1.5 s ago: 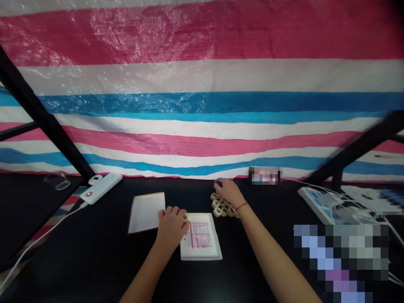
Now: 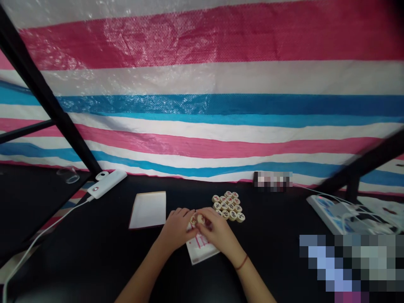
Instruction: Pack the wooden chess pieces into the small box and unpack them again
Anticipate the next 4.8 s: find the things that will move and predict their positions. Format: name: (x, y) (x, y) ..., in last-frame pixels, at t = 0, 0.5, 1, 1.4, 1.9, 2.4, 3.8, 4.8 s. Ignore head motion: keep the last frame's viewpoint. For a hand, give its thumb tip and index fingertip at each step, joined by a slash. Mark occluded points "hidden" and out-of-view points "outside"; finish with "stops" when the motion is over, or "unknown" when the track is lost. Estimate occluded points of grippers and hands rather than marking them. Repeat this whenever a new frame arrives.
small white box: (202, 240) (202, 241) (203, 241) (204, 240) (200, 241) (200, 242) (200, 247) (200, 248)
pair of round wooden chess pieces: (198, 219) (196, 220) (194, 221) (195, 221) (192, 223) (192, 223) stops
pair of round wooden chess pieces: (228, 194) (228, 194) (228, 194) (228, 194) (227, 191) (226, 188) (203, 224) (198, 224)
left hand: (196, 228)/(197, 215) (194, 229)/(198, 212) (197, 227)/(198, 210) (195, 225)/(202, 219) (192, 227)/(200, 224) (192, 227)/(199, 224) (200, 230)/(201, 223) (196, 229)/(202, 219)
right hand: (201, 223)/(195, 214) (202, 225)/(194, 216) (205, 222)/(196, 216) (209, 213)/(205, 211) (230, 190)/(230, 186) (224, 195)/(224, 191) (206, 227)/(202, 224) (207, 228)/(201, 224)

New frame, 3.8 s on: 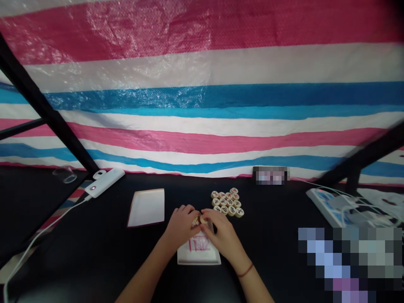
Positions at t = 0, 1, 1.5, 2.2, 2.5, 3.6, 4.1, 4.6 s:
pair of round wooden chess pieces: (234, 192) (234, 192) (234, 192) (234, 192) (237, 187) (208, 221) (212, 218) (207, 219)
left hand: (200, 226)/(200, 218) (195, 225)/(201, 215) (195, 225)/(201, 216) (183, 225)/(194, 214) (190, 228)/(195, 212) (201, 226)/(203, 217) (206, 223)/(203, 218) (191, 228)/(195, 212)
right hand: (205, 222)/(201, 219) (206, 223)/(200, 220) (204, 232)/(201, 215) (204, 223)/(200, 215) (233, 187)/(235, 183) (209, 223)/(206, 225) (213, 221)/(207, 220) (211, 223)/(205, 224)

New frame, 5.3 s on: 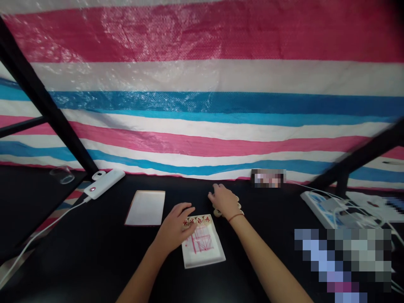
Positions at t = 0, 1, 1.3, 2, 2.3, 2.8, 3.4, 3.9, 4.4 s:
pair of round wooden chess pieces: (215, 189) (192, 210) (181, 225) (185, 235) (184, 236) (186, 232) stops
left hand: (193, 222)/(197, 209) (188, 215)/(193, 204) (181, 229)/(186, 220) (186, 239)/(187, 236) (186, 240)/(187, 237) (184, 238)/(188, 239) (178, 224)/(184, 216) (184, 229)/(185, 216) (187, 236)/(185, 213)
right hand: (212, 192)/(213, 190) (189, 212)/(188, 206) (202, 206)/(200, 202) (204, 207)/(201, 204) (202, 208)/(200, 206) (197, 220)/(193, 215) (189, 238)/(185, 239) (215, 203)/(211, 201) (218, 197)/(217, 193)

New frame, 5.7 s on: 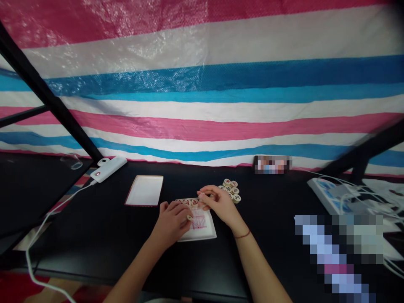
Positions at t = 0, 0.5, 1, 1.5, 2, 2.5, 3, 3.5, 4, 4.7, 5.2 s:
pair of round wooden chess pieces: (202, 203) (191, 213) stops
pair of round wooden chess pieces: (227, 183) (227, 183) (227, 183) (226, 180) (221, 175) (196, 200) (199, 214) (201, 206) (197, 211) (196, 211) hidden
pair of round wooden chess pieces: (234, 184) (234, 184) (234, 184) (234, 184) (234, 184) (234, 184) (234, 184) (234, 184) (234, 184) (233, 179) (207, 189)
left hand: (188, 219)/(192, 217) (185, 219)/(191, 198) (185, 220)/(191, 197) (188, 216)/(192, 197) (188, 215)/(188, 191) (196, 202)/(200, 193) (199, 217)/(198, 218) (199, 216)/(202, 200) (195, 221)/(199, 197) (194, 215)/(203, 207) (201, 205)/(204, 188)
right hand: (199, 196)/(200, 193) (193, 216)/(188, 211) (191, 217)/(188, 218) (223, 180)/(225, 178) (218, 177)/(218, 173) (197, 193)/(198, 191) (206, 189)/(207, 187) (204, 210)/(199, 202) (199, 215)/(196, 213) (229, 182)/(230, 180) (206, 188)/(207, 182)

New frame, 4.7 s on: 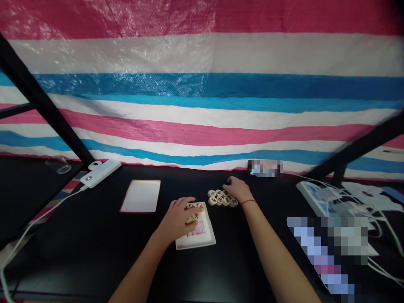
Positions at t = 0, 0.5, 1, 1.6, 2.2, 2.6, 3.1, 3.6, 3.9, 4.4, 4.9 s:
pair of round wooden chess pieces: (194, 216) hidden hidden hidden hidden hidden (196, 207) stops
pair of round wooden chess pieces: (229, 183) (208, 193) (204, 200) (216, 200) (206, 214) (203, 214) (203, 208) stops
pair of round wooden chess pieces: (211, 194) (211, 194) (211, 194) (211, 194) (211, 194) (211, 194) (210, 190) (188, 202) (181, 209) (180, 225) (181, 226)
left hand: (193, 220)/(201, 211) (200, 210)/(203, 193) (195, 207)/(199, 202) (203, 221)/(204, 224) (197, 222)/(198, 202) (195, 219)/(197, 201) (187, 210)/(190, 197) (186, 206)/(189, 196) (183, 210)/(186, 204) (178, 229)/(182, 229) (179, 232)/(182, 232)
right hand: (225, 186)/(226, 183) (205, 193)/(206, 186) (203, 197)/(202, 194) (211, 192)/(210, 191) (204, 220)/(202, 219) (205, 215)/(205, 214) (210, 194)/(207, 190) (188, 201)/(189, 197) (195, 199)/(196, 197) (200, 195)/(201, 195) (197, 201)/(196, 199)

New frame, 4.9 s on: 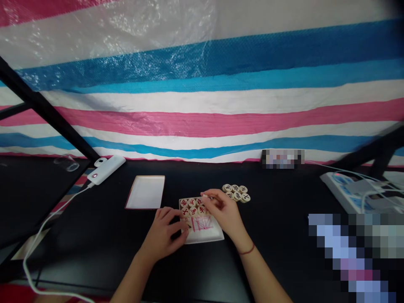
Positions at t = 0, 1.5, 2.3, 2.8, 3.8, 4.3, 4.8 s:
small white box: (201, 221) (201, 205) (201, 205) (201, 205) (198, 205) stops
pair of round wooden chess pieces: (186, 224) (188, 209) stops
pair of round wooden chess pieces: (227, 188) (224, 186) (194, 200) (208, 191) (197, 207) stops
left hand: (185, 230)/(188, 229) (191, 223)/(191, 197) (195, 205)/(201, 196) (196, 212)/(196, 213) (196, 214)/(200, 189) stops
right hand: (203, 198)/(203, 196) (222, 186)/(222, 182) (197, 199)/(197, 190) (208, 190)/(207, 186) (203, 210)/(194, 210) (203, 211)/(194, 208) (206, 204)/(200, 201)

